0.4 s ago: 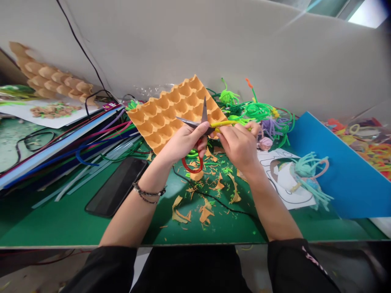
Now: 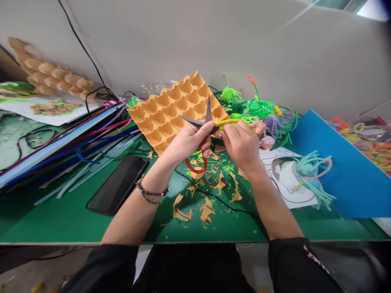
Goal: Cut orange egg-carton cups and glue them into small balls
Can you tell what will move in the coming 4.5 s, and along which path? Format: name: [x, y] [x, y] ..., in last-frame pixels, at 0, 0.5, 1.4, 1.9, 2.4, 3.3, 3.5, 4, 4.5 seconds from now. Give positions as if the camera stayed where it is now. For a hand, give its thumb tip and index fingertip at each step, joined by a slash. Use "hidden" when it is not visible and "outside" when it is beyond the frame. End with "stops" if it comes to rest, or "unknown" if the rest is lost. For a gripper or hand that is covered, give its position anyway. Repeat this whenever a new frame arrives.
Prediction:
scissors with red and yellow handles: [211, 129] [211, 140] [209, 141] [198, 126] [205, 126] [207, 124] [207, 123] [211, 123] [201, 132]
left hand: [211, 122]/[216, 137] [217, 133]/[205, 154] [217, 137]/[201, 158] [201, 116]/[197, 139] [208, 112]/[207, 137] [207, 112]/[213, 132] [207, 111]/[214, 132] [208, 110]/[221, 127] [203, 110]/[214, 118]
right hand: [221, 130]/[223, 138] [221, 138]/[219, 141] [216, 133]/[218, 138] [214, 135]/[216, 133] [214, 130]/[219, 129] [224, 127]/[222, 135] [224, 126]/[221, 133] [230, 123]/[227, 125] [218, 130]/[216, 132]

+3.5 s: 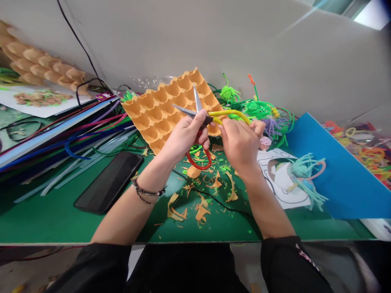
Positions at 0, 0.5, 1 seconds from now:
scissors with red and yellow handles: [206, 120] [209, 120] [200, 129]
left hand: [206, 108]/[212, 130] [208, 107]/[220, 126] [202, 106]/[213, 116]
right hand: [223, 124]/[219, 132] [229, 121]/[226, 124] [217, 128]/[215, 130]

